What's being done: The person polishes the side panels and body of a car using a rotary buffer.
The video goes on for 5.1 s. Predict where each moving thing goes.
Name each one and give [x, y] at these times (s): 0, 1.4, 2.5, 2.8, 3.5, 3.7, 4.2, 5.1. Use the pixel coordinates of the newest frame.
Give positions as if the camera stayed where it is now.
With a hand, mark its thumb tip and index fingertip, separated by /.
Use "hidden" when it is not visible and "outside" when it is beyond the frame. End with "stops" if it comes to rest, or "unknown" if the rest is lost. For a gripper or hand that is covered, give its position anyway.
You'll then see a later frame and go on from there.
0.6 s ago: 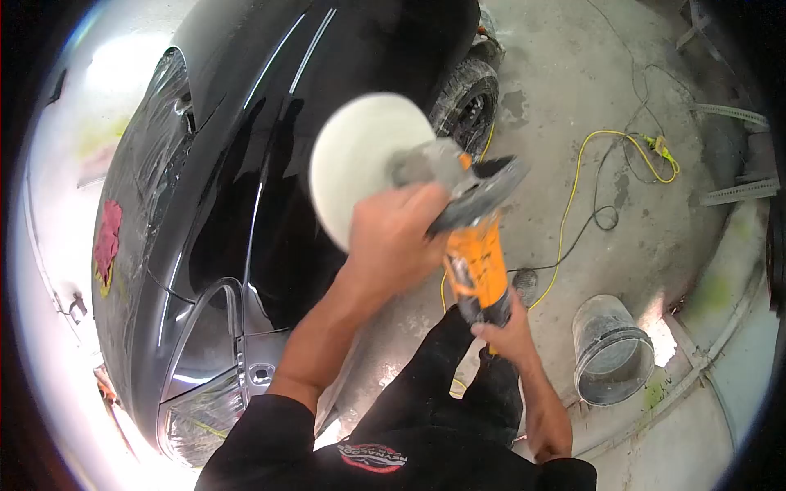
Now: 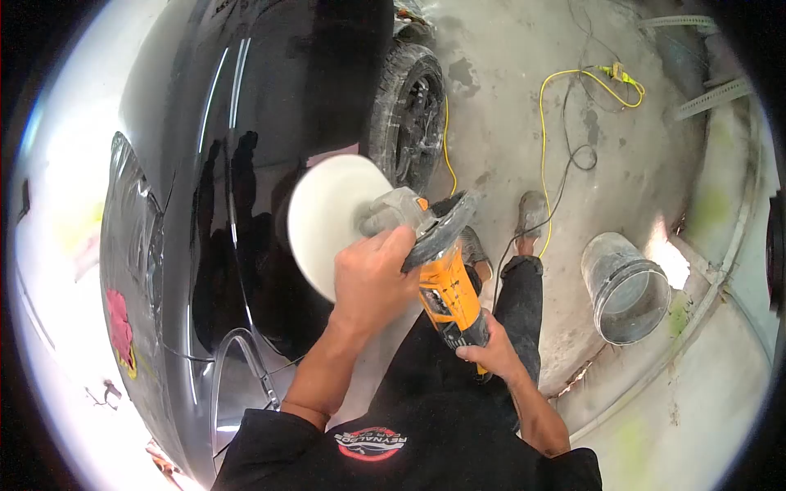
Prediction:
orange rotary buffer with white pad: [424, 252] [480, 34] outside [446, 27] [422, 32] outside [410, 23] [418, 34]
left hand: [412, 256]/[401, 253] outside outside [430, 8]/outside [400, 6]/outside outside outside outside
right hand: [458, 352]/[463, 313] [534, 116]/[525, 105] [526, 70]/[521, 62] [527, 114]/[518, 91] [523, 134]/[508, 98] [516, 100]/[503, 76] [512, 143]/[501, 118] [519, 149]/[510, 133]

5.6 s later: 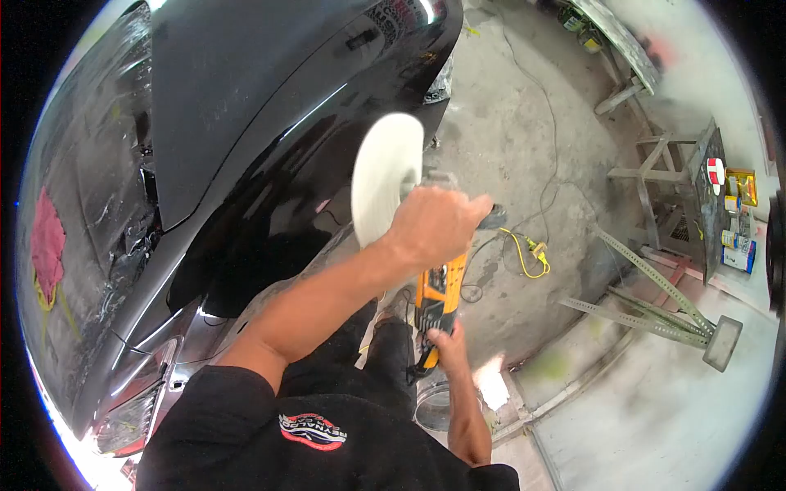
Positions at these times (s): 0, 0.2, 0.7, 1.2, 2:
orange rotary buffer with white pad: [432, 239] [436, 232] [435, 234] [409, 268] [440, 223]
left hand: [464, 223]/[465, 213] [472, 213]/[473, 203] [467, 221]/[470, 209] [422, 280]/[428, 272] [467, 220]/[469, 210]
right hand: [429, 332]/[430, 311] [433, 325]/[433, 311] [430, 329]/[431, 309] [403, 360]/[412, 328] [421, 319]/[428, 293]

